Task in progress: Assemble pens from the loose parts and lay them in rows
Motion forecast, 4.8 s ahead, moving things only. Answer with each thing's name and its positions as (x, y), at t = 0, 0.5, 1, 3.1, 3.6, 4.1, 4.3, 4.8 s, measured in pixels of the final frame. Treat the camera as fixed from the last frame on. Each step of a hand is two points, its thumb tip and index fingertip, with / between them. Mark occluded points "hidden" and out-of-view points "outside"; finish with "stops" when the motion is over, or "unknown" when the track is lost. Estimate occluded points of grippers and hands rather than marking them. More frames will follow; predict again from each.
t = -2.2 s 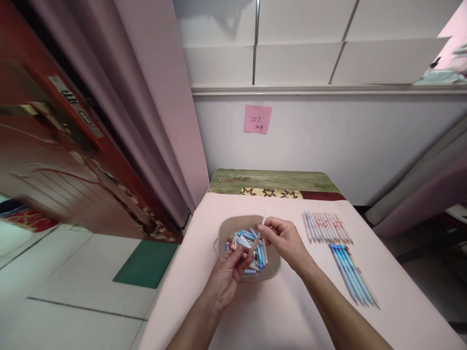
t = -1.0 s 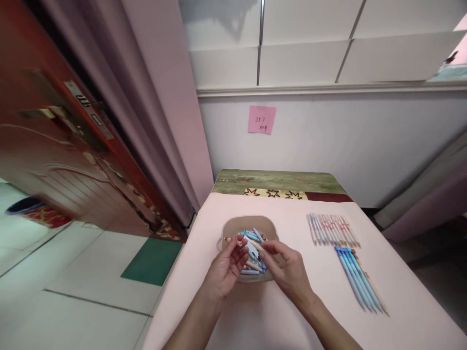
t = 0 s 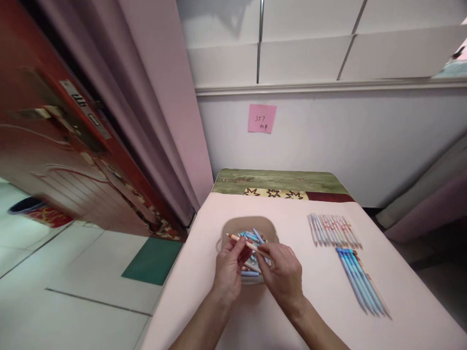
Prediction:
orange-topped upper pen barrel: (238, 239) (236, 239) (238, 242) (288, 245) (287, 250) (272, 252) (269, 253) (262, 253)
beige lower pen barrel: (260, 253) (259, 253) (256, 255) (298, 277) (298, 283) (286, 280) (283, 280) (275, 278)
left hand: (245, 238)/(245, 239) (243, 240)/(242, 238) (245, 242)/(243, 238) (265, 240)/(268, 242) (266, 237)/(268, 241) (261, 232)/(261, 231) (259, 234)/(258, 232) (257, 240)/(257, 239)
right hand: (260, 252)/(259, 251) (259, 256)/(260, 254) (260, 257)/(260, 265) (297, 264)/(289, 268) (297, 270)/(290, 275) (283, 276)/(279, 281) (281, 279)/(278, 285) (275, 280)/(274, 286)

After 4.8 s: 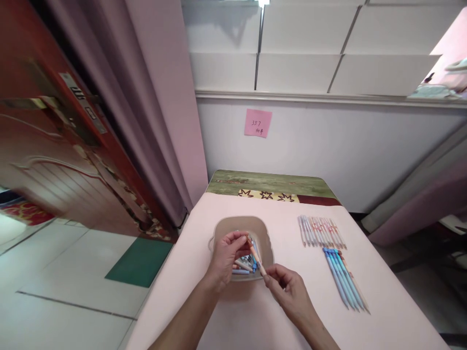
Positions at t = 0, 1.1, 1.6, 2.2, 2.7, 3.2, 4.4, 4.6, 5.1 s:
orange-topped upper pen barrel: (252, 250) (248, 244) (246, 240) (237, 235) (231, 236) (226, 233) (242, 239) (230, 231) (217, 235)
beige lower pen barrel: (264, 274) (268, 251) (258, 253) (252, 251) (250, 250) (255, 245) (252, 250) (247, 247) (253, 249)
left hand: (248, 237)/(248, 236) (245, 236)/(252, 239) (250, 240)/(254, 239) (245, 239)/(247, 241) (238, 234)/(239, 239) (232, 229)/(231, 236) (247, 242)/(246, 241) (236, 232)/(239, 237) (217, 232)/(217, 236)
right hand: (264, 275)/(263, 282) (266, 253)/(268, 250) (261, 250)/(266, 270) (251, 251)/(253, 260) (246, 252)/(253, 248) (255, 248)/(260, 251) (247, 242)/(245, 245) (245, 247)/(245, 249) (261, 236)/(262, 245)

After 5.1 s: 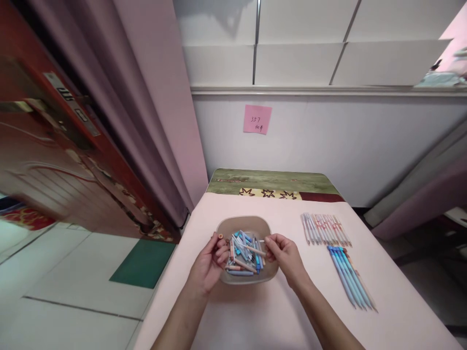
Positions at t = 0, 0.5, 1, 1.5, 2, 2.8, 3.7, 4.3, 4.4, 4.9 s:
orange-topped upper pen barrel: (220, 238) (213, 241) (225, 245) (227, 242) (224, 238) (236, 248) (225, 243) (204, 241) (205, 241) (218, 238)
left hand: (220, 235)/(219, 239) (213, 238)/(213, 242) (232, 244)/(228, 245) (236, 239)/(235, 243) (227, 237)/(225, 241) (239, 243)/(239, 252) (225, 240)/(226, 245) (203, 239)/(203, 242) (203, 239)/(203, 241) (216, 237)/(217, 240)
right hand: (265, 238)/(266, 246) (254, 245)/(257, 246) (245, 248)/(246, 246) (246, 247)/(248, 246) (258, 236)/(258, 242) (249, 250)/(246, 251) (253, 244)/(254, 247) (231, 241)/(231, 242) (231, 240)/(231, 242) (240, 234)/(238, 235)

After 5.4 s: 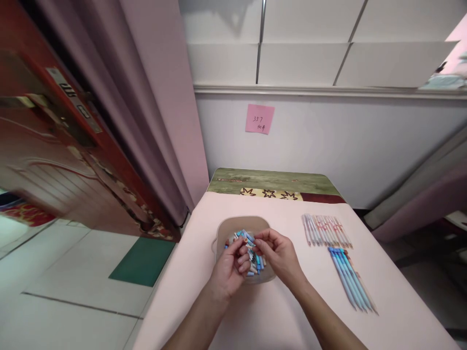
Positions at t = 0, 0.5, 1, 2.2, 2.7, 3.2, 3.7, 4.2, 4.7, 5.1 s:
orange-topped upper pen barrel: (242, 242) (232, 239) (209, 237) (209, 238) (221, 239) (242, 243) (253, 255) (260, 273) (250, 278) (232, 275)
left hand: (244, 238)/(242, 245) (231, 236)/(230, 240) (208, 236)/(208, 237) (208, 236)/(208, 239) (218, 238)/(220, 241) (242, 238)/(241, 245) (256, 250)/(255, 259) (260, 266)/(261, 275) (247, 272)/(247, 280) (229, 273)/(230, 280)
right hand: (255, 242)/(255, 240) (254, 238)/(250, 237) (230, 246)/(227, 244) (231, 250)/(232, 247) (231, 246)/(231, 248) (254, 243)/(253, 245) (255, 260)/(261, 260) (264, 278)/(266, 271) (264, 290)/(264, 301) (266, 276)/(260, 279)

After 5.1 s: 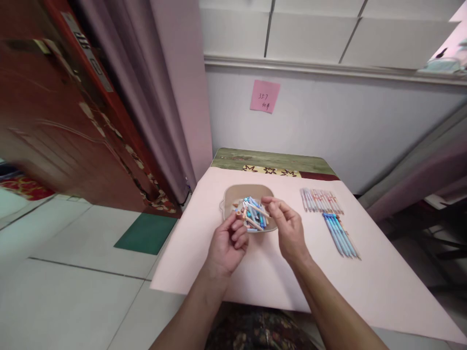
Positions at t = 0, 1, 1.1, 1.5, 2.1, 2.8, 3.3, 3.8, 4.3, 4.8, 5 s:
orange-topped upper pen barrel: (239, 214) (221, 210) (221, 212) (240, 212) (261, 220) (265, 220) (255, 218) (229, 209) (230, 206) (242, 208) (244, 209)
left hand: (235, 214)/(237, 216) (218, 210)/(218, 212) (218, 211)/(219, 213) (237, 212)/(238, 217) (259, 218)/(262, 223) (262, 218)/(266, 224) (255, 218)/(258, 222) (222, 207)/(226, 209) (228, 206)/(228, 208) (245, 207)/(243, 212) (253, 208)/(250, 217)
right hand: (270, 206)/(264, 212) (242, 211)/(241, 211) (242, 205)/(242, 207) (260, 209)/(261, 215) (270, 219)/(269, 218) (271, 222)/(270, 218) (262, 221)/(259, 215) (268, 204)/(266, 205) (262, 205)/(263, 205) (274, 221)/(271, 218) (280, 223)/(277, 218)

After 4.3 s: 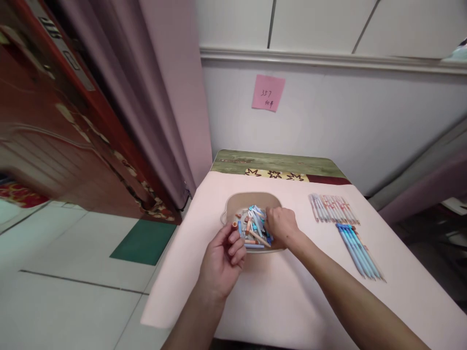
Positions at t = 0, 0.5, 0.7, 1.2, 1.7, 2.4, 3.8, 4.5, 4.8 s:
orange-topped upper pen barrel: (234, 226) (249, 229) (252, 232) (270, 235) (273, 234) (264, 229) (287, 244) (294, 245) (288, 252)
beige lower pen barrel: hidden (286, 242) (295, 246) (310, 255) (294, 245) (286, 246) (310, 287) (318, 290) (306, 285)
left hand: (231, 225)/(232, 229) (253, 227)/(250, 235) (264, 231)/(259, 242) (284, 237)/(275, 248) (287, 238)/(281, 248) (279, 236)/(277, 240) (299, 246)/(288, 256) (272, 222)/(271, 216) (276, 226)/(272, 220)
right hand: (270, 217)/(271, 217) (290, 249)/(286, 244) (299, 252)/(295, 246) (309, 259)/(308, 253) (307, 249)/(296, 249) (297, 252)/(289, 250) (302, 267)/(291, 272) (306, 270)/(300, 272) (300, 278)/(296, 279)

